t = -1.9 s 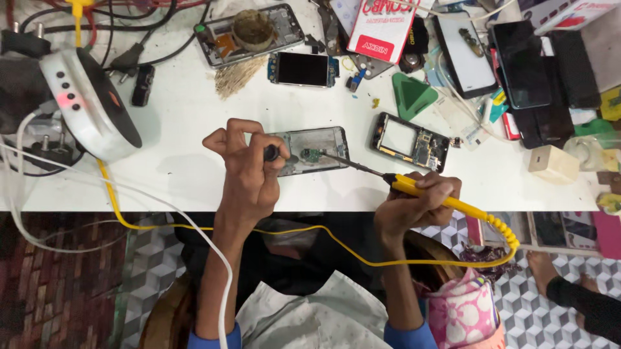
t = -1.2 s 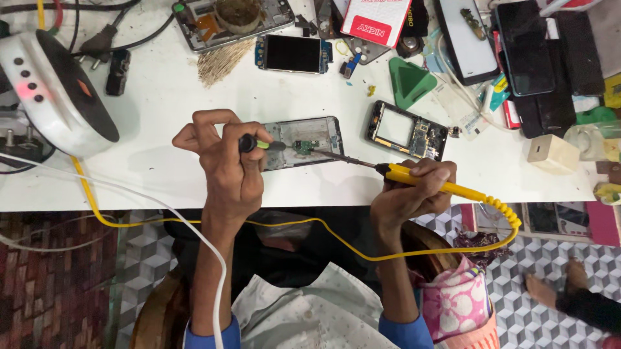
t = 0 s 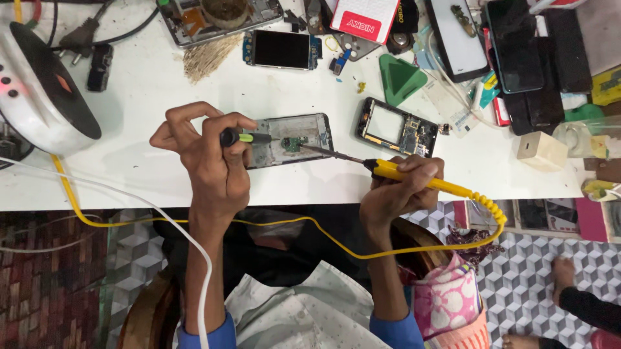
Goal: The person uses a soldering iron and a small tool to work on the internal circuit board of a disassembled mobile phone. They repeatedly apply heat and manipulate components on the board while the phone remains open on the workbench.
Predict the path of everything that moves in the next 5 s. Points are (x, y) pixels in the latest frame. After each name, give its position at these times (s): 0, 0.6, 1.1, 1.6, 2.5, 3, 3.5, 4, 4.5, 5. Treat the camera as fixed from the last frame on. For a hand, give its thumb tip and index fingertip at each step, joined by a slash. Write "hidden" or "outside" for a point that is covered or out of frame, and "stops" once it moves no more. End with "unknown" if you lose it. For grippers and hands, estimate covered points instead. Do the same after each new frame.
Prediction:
black and green screwdriver: (250, 138) (253, 142) (252, 143) (256, 145) (255, 148) (262, 148) (258, 150) stops
left hand: (240, 137)/(248, 128) (242, 140)/(253, 131) (244, 142)/(254, 134) (248, 147)/(256, 138) (249, 142)/(259, 145) (247, 160)/(258, 146) (251, 160)/(258, 147) (243, 159)/(255, 143) (241, 158)/(253, 148) (243, 155)/(253, 148)

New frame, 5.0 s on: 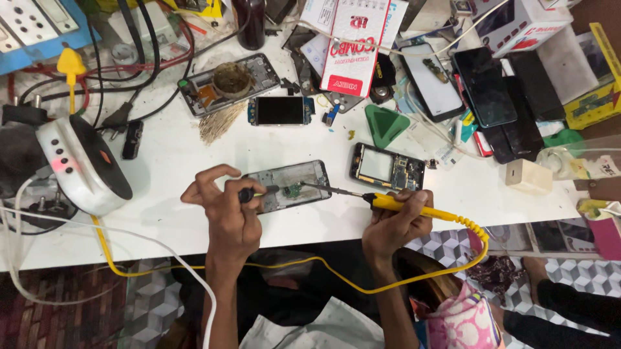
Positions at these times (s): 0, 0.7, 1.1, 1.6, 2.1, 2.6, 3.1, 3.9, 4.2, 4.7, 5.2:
yellow soldering iron: (386, 202) (387, 203) (397, 205) (390, 214) (389, 217) (394, 218) (388, 214) (393, 211) (391, 208) (392, 210) (385, 212)
black and green screwdriver: (260, 192) (270, 195) (275, 199) (275, 201) (278, 205) (275, 204) (278, 203) (269, 197) (271, 199) (272, 199) (265, 195)
left hand: (250, 199)/(259, 192) (259, 204)/(270, 190) (271, 204)/(273, 200) (267, 208)/(275, 197) (268, 208)/(277, 199) (266, 209)/(274, 197) (274, 207)/(279, 199) (263, 196)/(271, 195) (262, 204)/(271, 197) (264, 205)/(273, 195) (257, 201)/(266, 195)
right hand: (425, 194)/(404, 201) (425, 195)/(403, 202) (440, 206)/(413, 211) (433, 214)/(411, 218) (432, 214)/(414, 218) (437, 217)/(418, 221) (430, 211)/(410, 215) (436, 210)/(413, 214) (434, 207)/(412, 212) (435, 205)/(411, 212) (428, 207)/(414, 214)

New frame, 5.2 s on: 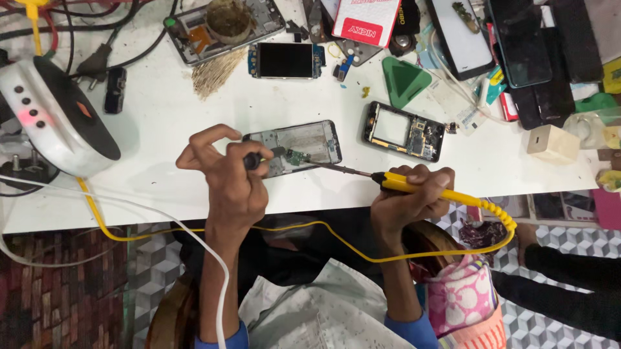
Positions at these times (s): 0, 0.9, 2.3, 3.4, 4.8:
yellow soldering iron: (397, 181) (398, 182) (401, 177) (412, 174) (412, 175)
black and green screwdriver: (266, 157) (278, 170) (267, 171) (292, 138) (292, 138)
left hand: (256, 163)/(267, 157) (260, 155)/(265, 154) (269, 167)/(275, 158) (249, 182)/(268, 155) (259, 160)/(285, 134)
right hand: (447, 178)/(428, 184) (449, 178)/(423, 183) (451, 174)/(422, 182) (462, 174)/(429, 173) (461, 181)/(428, 178)

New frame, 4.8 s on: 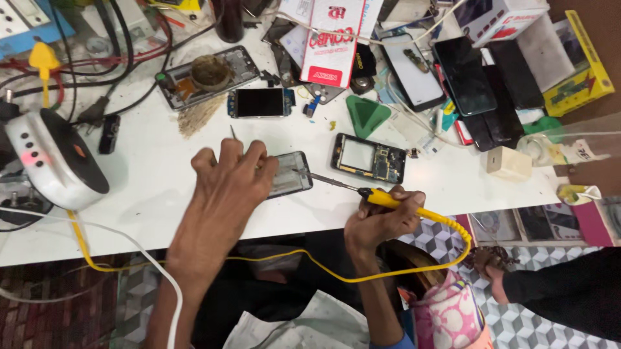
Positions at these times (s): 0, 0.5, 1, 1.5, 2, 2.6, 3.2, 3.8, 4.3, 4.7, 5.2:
yellow soldering iron: (382, 198) (388, 195) (381, 191) (375, 163) (314, 85) (254, 74) (238, 82) (381, 142) (392, 172) (386, 163) (383, 177)
black and green screwdriver: (234, 138) (234, 138) (234, 138) (216, 198) (200, 237) (175, 196) (166, 179) (195, 178) (220, 174) (214, 171) (208, 182)
left hand: (243, 190)/(265, 167) (271, 190)/(264, 175) (257, 192)/(230, 177) (226, 194)/(211, 185) (194, 180)/(197, 173) (181, 167)/(194, 163) (180, 165)/(193, 165) (207, 166)/(218, 162) (214, 156)/(221, 153) (211, 163)/(220, 156) (227, 165)/(233, 164)
right hand: (425, 200)/(397, 200) (429, 201)/(403, 195) (424, 199)/(395, 192) (409, 170)/(386, 161) (320, 96)/(319, 82) (263, 79)/(258, 70) (244, 89)/(241, 79) (426, 149)/(391, 139) (434, 181)/(402, 167) (423, 181)/(396, 165) (397, 189)/(397, 179)

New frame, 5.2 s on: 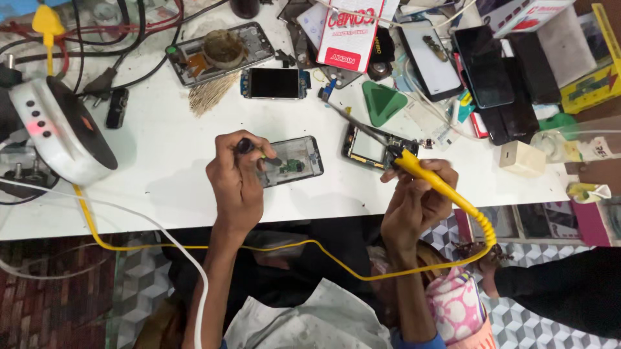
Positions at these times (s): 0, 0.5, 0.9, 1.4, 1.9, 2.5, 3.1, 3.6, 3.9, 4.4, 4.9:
yellow soldering iron: (409, 163) (404, 158) (393, 168) (390, 159) (388, 165) (362, 146) (371, 152) (379, 161) (377, 162) (372, 177) (375, 110)
black and green screwdriver: (264, 157) (260, 157) (262, 156) (261, 155) (260, 156) (268, 160) (275, 162) (277, 163) (275, 161) (278, 164) (284, 169)
left hand: (250, 144)/(256, 143) (254, 149)/(259, 142) (256, 149)/(260, 143) (249, 148)/(258, 146) (249, 148)/(260, 145) (254, 155)/(265, 143) (262, 162)/(275, 149) (266, 154)/(274, 147) (269, 154)/(278, 149) (271, 159)/(277, 150) (276, 164)/(284, 152)
right hand: (425, 176)/(423, 166) (437, 160)/(422, 153) (421, 161)/(405, 161) (416, 153)/(400, 152) (417, 158)/(400, 158) (370, 131)/(360, 136) (364, 155)/(365, 153) (367, 161)/(364, 154) (371, 157)/(369, 161) (371, 166)/(368, 173) (387, 111)/(383, 106)

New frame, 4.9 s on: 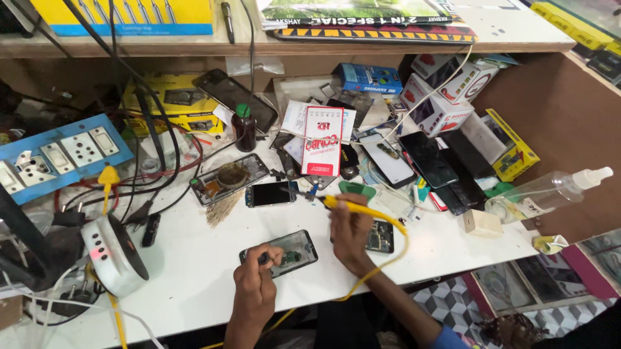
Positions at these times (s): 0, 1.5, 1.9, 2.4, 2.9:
yellow soldering iron: (335, 203) (260, 173) (264, 167) (298, 170) (389, 230)
black and green screwdriver: (272, 260) (262, 248) stops
left hand: (264, 257)/(270, 246) (259, 245)/(262, 240) (259, 247)/(262, 243) (251, 251)/(257, 244) (249, 242)/(255, 243)
right hand: (343, 202)/(340, 199) (261, 178)/(257, 174) (268, 170)/(265, 164) (309, 172)/(303, 166) (395, 233)/(393, 224)

